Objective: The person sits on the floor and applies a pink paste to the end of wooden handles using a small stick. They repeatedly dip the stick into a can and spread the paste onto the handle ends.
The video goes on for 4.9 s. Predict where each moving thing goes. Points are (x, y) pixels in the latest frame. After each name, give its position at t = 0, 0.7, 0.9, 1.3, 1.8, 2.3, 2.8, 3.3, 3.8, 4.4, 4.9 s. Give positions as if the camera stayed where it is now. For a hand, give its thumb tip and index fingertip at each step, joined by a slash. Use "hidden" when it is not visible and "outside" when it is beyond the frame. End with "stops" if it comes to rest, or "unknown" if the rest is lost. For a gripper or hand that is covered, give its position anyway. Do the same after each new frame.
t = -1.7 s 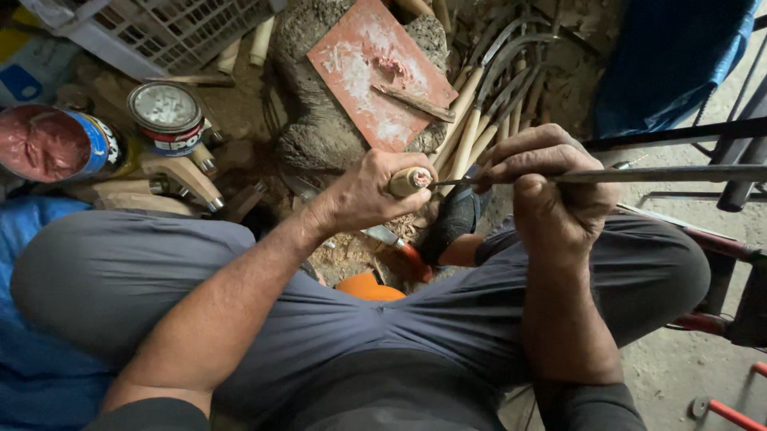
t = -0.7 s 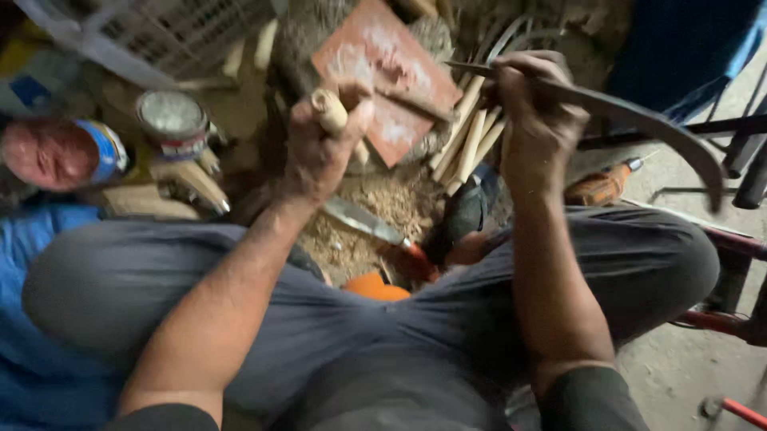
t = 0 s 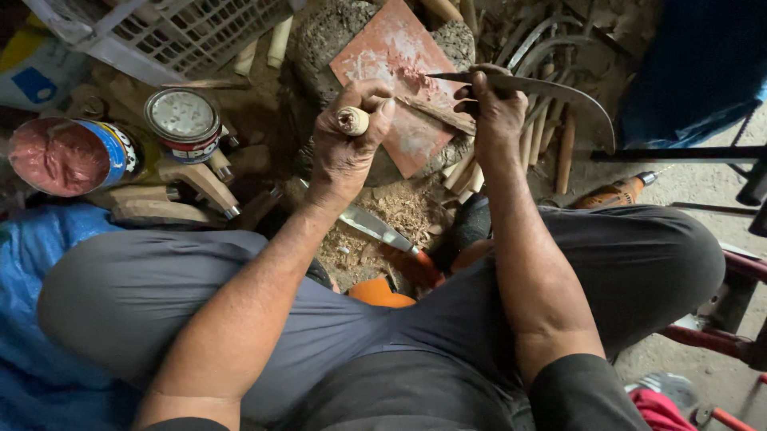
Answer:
wooden tool handle: (351, 123) (359, 117) (361, 119) (371, 119) (375, 113) (375, 112) (374, 115) (374, 100) (370, 102) (369, 102) (362, 102)
curved metal sickle blade: (544, 87) (534, 84) (532, 86) (535, 85) (546, 88) (536, 91) (530, 87) (540, 80) (538, 85) (527, 83) (530, 88)
left hand: (393, 107)/(389, 97) (399, 101)/(399, 96) (401, 102)/(400, 97) (410, 108)/(396, 81) (406, 113)/(391, 80) (409, 115)/(392, 75) (408, 117)/(392, 76) (403, 106)/(380, 74) (397, 111)/(376, 82) (396, 112)/(370, 79) (388, 111)/(364, 85)
right hand: (478, 69)/(476, 63) (474, 69)/(469, 69) (473, 74)/(467, 73) (468, 72)/(462, 78) (471, 73)/(468, 71) (466, 71)/(462, 79) (462, 66)/(460, 70) (485, 57)/(479, 56) (466, 63)/(461, 64) (457, 60)/(448, 66) (462, 62)/(461, 63)

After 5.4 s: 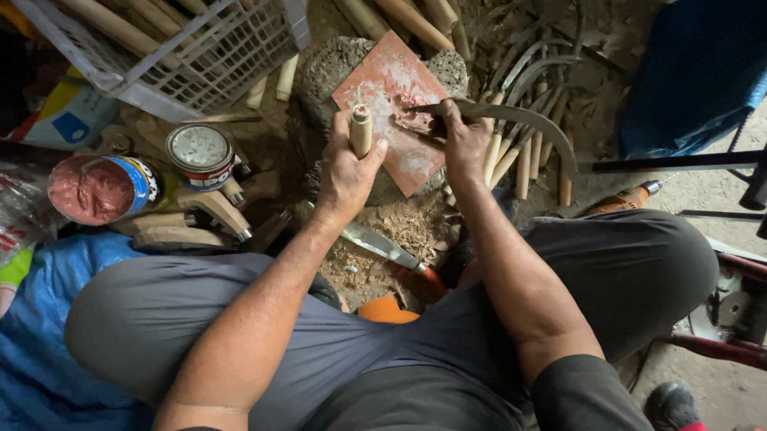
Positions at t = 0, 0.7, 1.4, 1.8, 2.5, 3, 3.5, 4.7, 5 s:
right hand: (448, 93)/(445, 94) (449, 99)/(446, 101) (441, 103)/(438, 101) (445, 103)/(443, 97) (448, 98)/(446, 89) (447, 108)/(441, 103) (451, 104)/(447, 106) (452, 108)/(445, 115) (466, 103)/(457, 113)

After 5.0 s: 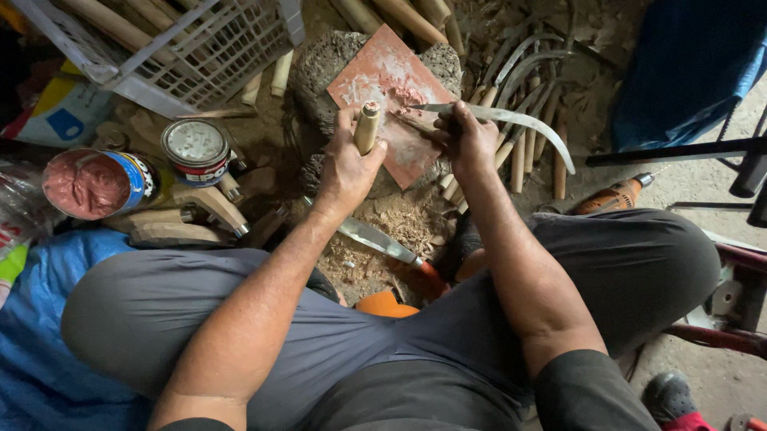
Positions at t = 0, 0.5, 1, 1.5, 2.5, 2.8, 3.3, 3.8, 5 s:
wooden tool handle: (366, 131) (368, 133) (369, 134) (368, 135) (367, 135) (366, 133) (364, 134) (363, 133) (400, 136)
curved metal sickle blade: (508, 115) (509, 116) (504, 116) (504, 117) (504, 115) (506, 112) (498, 112) (499, 112) (544, 123)
left hand: (383, 142)/(362, 115) (384, 142)/(362, 116) (386, 144)/(364, 120) (384, 145)/(364, 121) (383, 147)/(363, 122) (382, 147)/(362, 120) (382, 146)/(360, 122) (381, 145)/(359, 120) (412, 142)/(404, 118)
right hand: (460, 93)/(453, 103) (450, 96)/(444, 106) (451, 93)/(447, 97) (446, 96)/(442, 97) (447, 90)/(442, 91) (451, 84)/(450, 81) (443, 93)/(441, 94) (442, 87)/(436, 100) (500, 114)/(496, 106)

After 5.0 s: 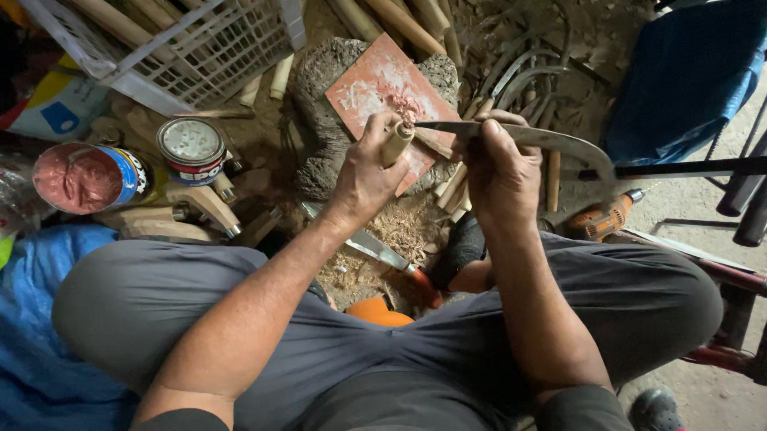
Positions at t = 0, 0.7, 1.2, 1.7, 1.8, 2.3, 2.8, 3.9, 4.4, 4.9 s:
wooden tool handle: (395, 144) (400, 144) (408, 149) (409, 149) (409, 149) (407, 160) (405, 167) (412, 187) (409, 187) (405, 182)
curved metal sickle blade: (536, 136) (581, 174) (589, 175) (591, 178) (590, 179) (594, 211) (628, 212) (614, 240) (640, 233) (621, 240)
left hand: (407, 149)/(400, 126) (415, 151)/(411, 126) (420, 157)/(419, 135) (421, 158)/(420, 132) (421, 158)/(420, 130) (417, 158)/(418, 147) (423, 165)/(417, 164) (420, 184)/(424, 166) (439, 202)/(424, 183) (433, 196)/(428, 178)
right hand: (493, 126)/(489, 117) (519, 155)/(515, 148) (521, 157)/(519, 147) (526, 156)/(522, 149) (526, 161)/(518, 155) (492, 186)/(497, 174) (560, 185)/(556, 180) (492, 209)/(497, 202) (591, 207)/(576, 196) (557, 216)/(538, 200)

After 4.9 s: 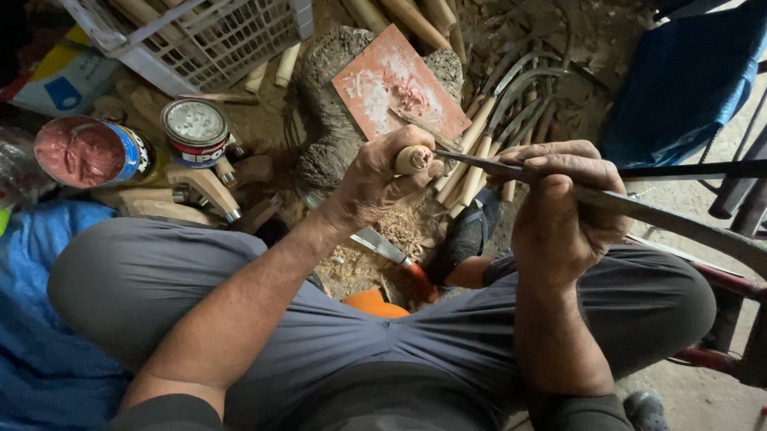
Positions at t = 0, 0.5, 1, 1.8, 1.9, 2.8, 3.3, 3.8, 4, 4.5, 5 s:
wooden tool handle: (411, 160) (414, 158) (415, 169) (415, 169) (414, 168) (414, 178) (407, 177) (412, 163) (411, 162) (408, 166) (415, 166)
curved metal sickle blade: (623, 207) (617, 214) (589, 262) (615, 241) (614, 242) (634, 235) (616, 234) (671, 259) (626, 235) (613, 209) (657, 242)
left hand: (438, 174)/(433, 157) (440, 176)/(438, 155) (439, 182)/(434, 162) (437, 190)/(436, 166) (438, 186)/(433, 163) (435, 203)/(430, 170) (430, 201)/(421, 169) (406, 156)/(416, 171) (431, 177)/(423, 165) (428, 182)/(429, 169) (426, 183)/(424, 156)
right hand: (562, 185)/(543, 171) (552, 186)/(538, 172) (491, 213)/(497, 204) (531, 206)/(527, 189) (527, 205)/(525, 188) (579, 216)/(557, 198) (550, 217)/(534, 202) (620, 219)/(596, 199) (553, 193)/(537, 190) (538, 184)/(528, 174) (605, 217)/(590, 207)

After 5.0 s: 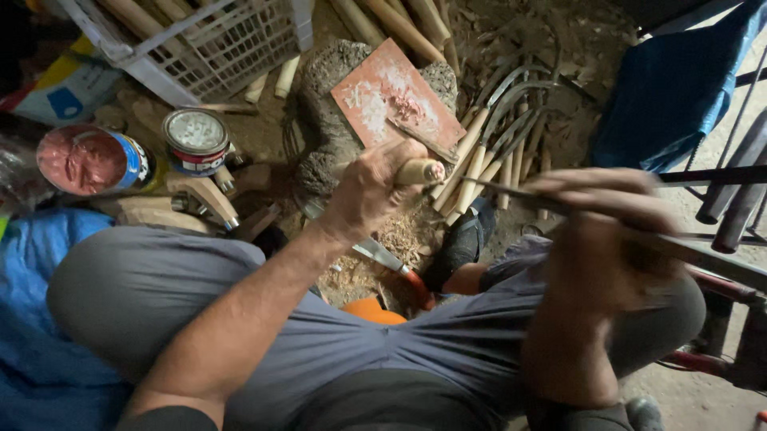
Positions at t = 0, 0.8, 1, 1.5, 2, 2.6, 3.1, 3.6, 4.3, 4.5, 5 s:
wooden tool handle: (415, 172) (395, 171) (395, 175) (397, 178) (395, 179) (392, 173) (397, 178) (403, 175) (401, 180) (399, 174) (401, 180)
curved metal sickle blade: (647, 238) (615, 215) (617, 222) (614, 225) (601, 244) (605, 234) (597, 220) (604, 225) (591, 234) (631, 257) (601, 217)
right hand: (598, 216)/(585, 207) (540, 193)/(536, 180) (536, 186)/(528, 184) (548, 199)/(534, 188) (519, 213)/(514, 209) (534, 200)/(521, 197) (526, 192)/(516, 189) (553, 206)/(536, 192) (517, 198)/(514, 192) (570, 224)/(557, 212) (546, 201)/(528, 184)

